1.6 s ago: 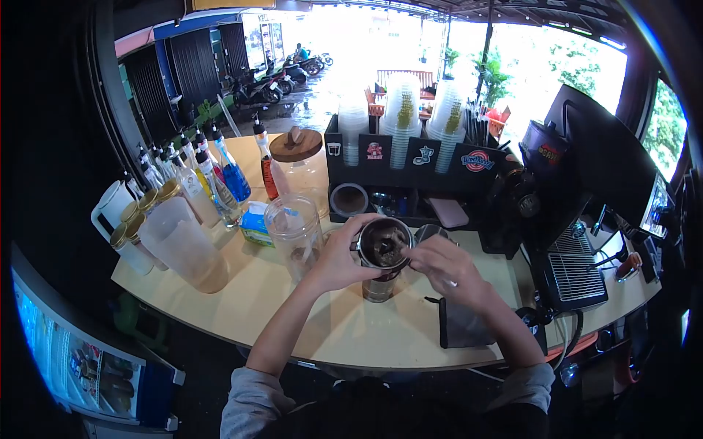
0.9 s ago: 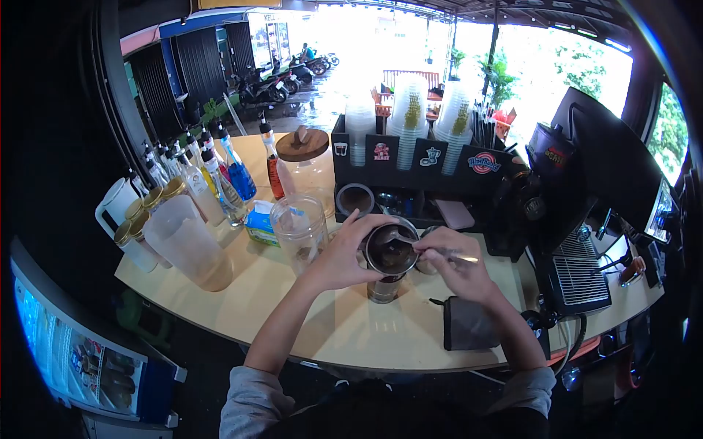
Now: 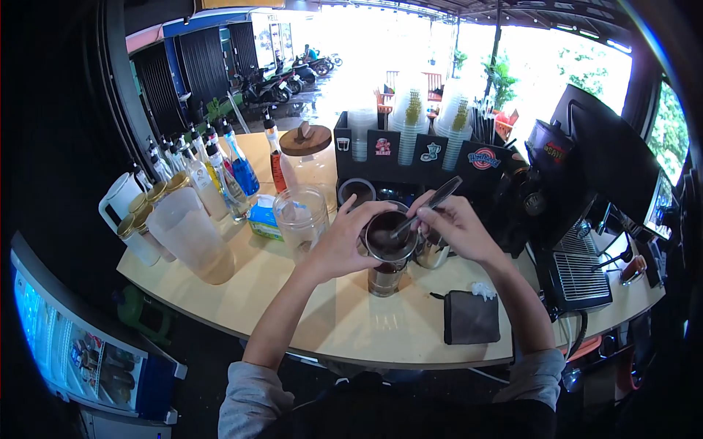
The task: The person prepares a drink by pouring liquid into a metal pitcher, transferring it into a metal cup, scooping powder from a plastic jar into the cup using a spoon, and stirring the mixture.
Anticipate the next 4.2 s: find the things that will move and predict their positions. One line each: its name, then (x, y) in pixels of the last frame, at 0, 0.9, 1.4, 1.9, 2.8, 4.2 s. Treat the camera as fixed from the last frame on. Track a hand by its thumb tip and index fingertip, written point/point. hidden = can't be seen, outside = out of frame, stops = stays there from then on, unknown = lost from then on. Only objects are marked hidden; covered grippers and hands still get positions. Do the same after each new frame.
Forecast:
metal spoon: (421, 212) (415, 201) (405, 203) (403, 208) (413, 229) (365, 216)
small steel pitcher: (433, 249) (433, 249) (433, 249) (433, 249) (433, 249) (452, 219)
left hand: (383, 262)/(393, 208) (385, 259)/(394, 205) (381, 263)/(390, 208) (384, 265)/(390, 209) (390, 270)/(385, 215) (371, 219)/(373, 209)
right hand: (421, 211)/(413, 217) (412, 199)/(407, 205) (404, 201)/(400, 208) (403, 207)/(400, 214) (402, 228)/(401, 228) (474, 205)/(474, 213)

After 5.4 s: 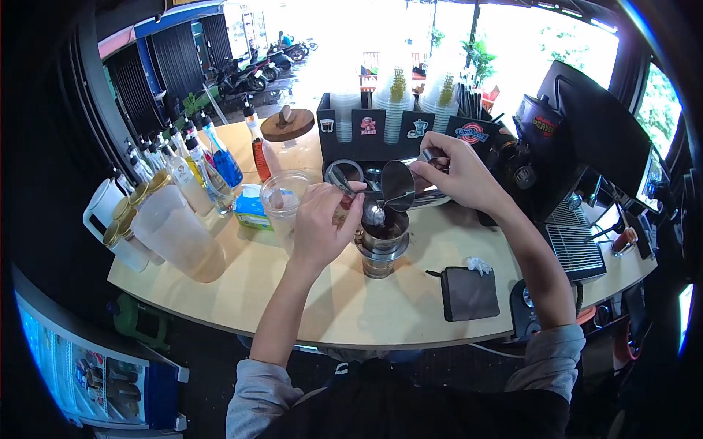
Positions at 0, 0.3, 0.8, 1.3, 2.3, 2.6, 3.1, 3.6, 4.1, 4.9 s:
metal spoon: (354, 195) (354, 194) (354, 196) (355, 195) (359, 205) (358, 206) (355, 207) (356, 211) (361, 215) (416, 229)
small steel pitcher: (412, 184) (412, 182) (404, 178) (416, 176) (412, 182) (413, 183) (418, 184) (443, 204) (432, 227) (433, 222)
left hand: (359, 198)/(360, 188) (356, 197)/(359, 185) (356, 199)/(358, 190) (357, 199)/(359, 191) (362, 212)/(362, 204) (362, 212)/(361, 203) (362, 213)/(363, 203) (361, 211)/(365, 200) (371, 216)/(370, 207) (395, 238)/(378, 196)
right hand: (414, 166)/(429, 164) (415, 162)/(432, 160) (405, 159)/(424, 154) (418, 157)/(436, 154) (415, 162)/(435, 160) (416, 164)/(437, 160) (424, 165)/(443, 162) (454, 181)/(461, 189) (451, 213)/(455, 221) (412, 234)/(403, 221)

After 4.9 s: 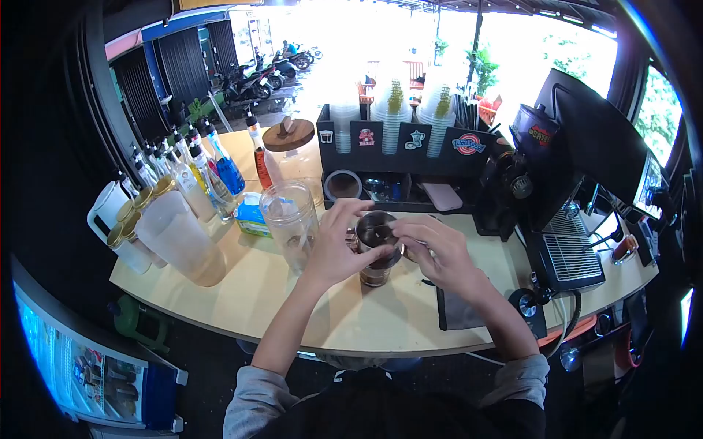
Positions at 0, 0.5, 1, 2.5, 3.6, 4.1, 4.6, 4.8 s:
metal spoon: (406, 238) (394, 248) (396, 240) (402, 231) (401, 242) (400, 242) (403, 238) (402, 227)
left hand: (388, 247)/(372, 207) (384, 258)/(367, 221) (383, 259)/(366, 221) (377, 261)/(363, 211) (385, 258)/(356, 208) stops
right hand: (403, 243)/(394, 231) (400, 272)/(392, 258) (404, 255)/(399, 245) (407, 232)/(400, 229) (402, 241)/(396, 232) (405, 239)/(398, 232) (410, 228)/(400, 227) (413, 227)/(402, 227)

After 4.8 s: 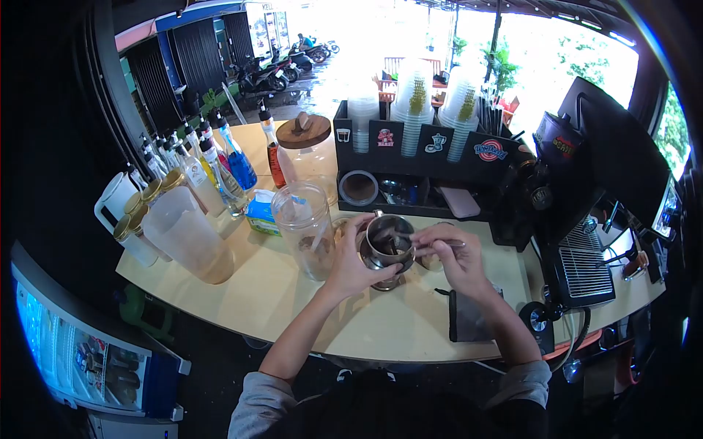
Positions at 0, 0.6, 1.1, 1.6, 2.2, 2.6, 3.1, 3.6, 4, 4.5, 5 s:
metal spoon: (422, 239) (430, 241) (431, 236) (431, 229) (431, 217) (414, 207) (426, 201) (421, 210) (491, 204) (427, 268) (411, 292)
left hand: (400, 268)/(373, 217) (404, 263)/(385, 218) (401, 261)/(389, 208) (395, 261)/(389, 205) (393, 263)/(392, 207) (395, 264)/(394, 208) (398, 264)/(395, 208) (394, 264)/(391, 209) (399, 253)/(382, 202) (400, 252)/(379, 205) (402, 259)/(380, 210)
right hand: (433, 240)/(422, 240) (443, 237)/(427, 237) (450, 231)/(436, 231) (455, 218)/(439, 216) (448, 196)/(435, 200) (421, 187)/(411, 195) (423, 183)/(416, 195) (434, 187)/(422, 193) (524, 194)/(512, 192) (425, 271)/(421, 262) (421, 299)/(408, 292)

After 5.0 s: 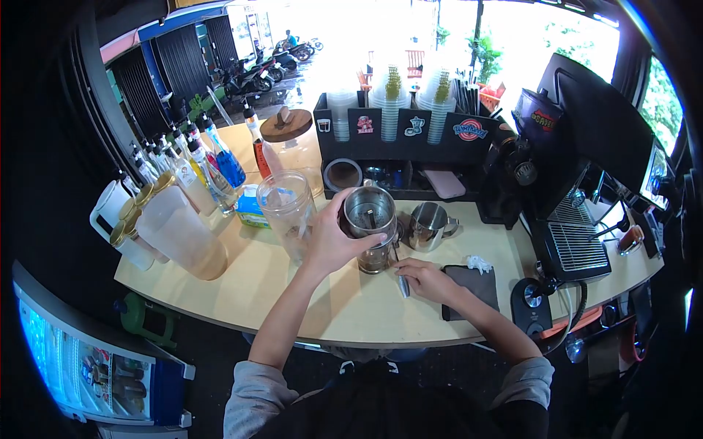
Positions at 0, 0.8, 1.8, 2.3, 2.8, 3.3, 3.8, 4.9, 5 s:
small steel pitcher: (426, 226) (427, 225) (395, 183) (384, 178) (385, 171) (404, 175) (431, 200) (429, 232) (429, 232)
left hand: (384, 237)/(360, 191) (386, 247)/(364, 203) (385, 248)/(363, 205) (385, 248)/(363, 205) (385, 247)/(363, 205) (385, 247)/(364, 205) (385, 245)/(363, 201) (385, 227)/(366, 181) (385, 228)/(367, 181)
right hand: (411, 279)/(397, 273) (448, 221)/(448, 226) (412, 170)/(428, 165) (396, 170)/(408, 164) (398, 161)/(411, 153) (417, 163)/(431, 155) (446, 184)/(459, 187) (449, 220)/(454, 227) (449, 221)/(454, 229)

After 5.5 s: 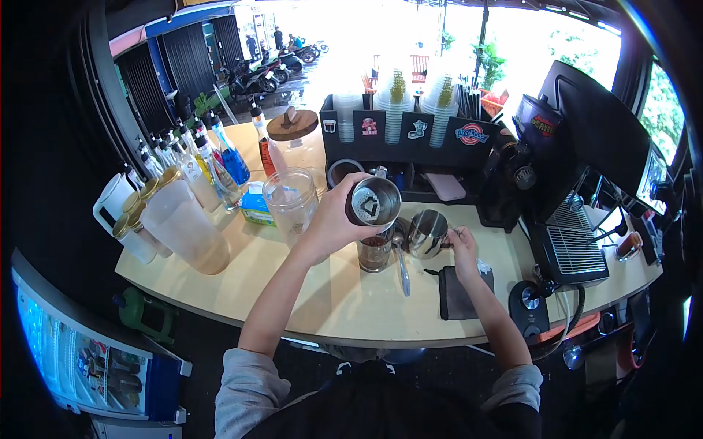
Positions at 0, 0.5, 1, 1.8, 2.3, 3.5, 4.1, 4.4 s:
metal coffee filter cup: (373, 203) (374, 211) (373, 219) (343, 229) stops
clear plastic jar: (292, 209) (292, 209) (292, 209) (303, 216) (317, 222) (317, 224) (313, 220) (314, 219)
white plastic spoon: (305, 223) (305, 223) (305, 223) (305, 223) hidden hidden (287, 219) (296, 216)
left hand: (383, 231)/(372, 180) (385, 235)/(368, 189) (383, 242)/(365, 191) (312, 255)/(299, 209) (316, 266)/(301, 215) stops
right hand: (449, 229)/(451, 235) (450, 228)/(453, 224) (436, 213)/(443, 203) (286, 197)/(284, 195) (307, 239)/(312, 228) (303, 231)/(304, 230) (302, 223)/(299, 214) (306, 221)/(299, 214)

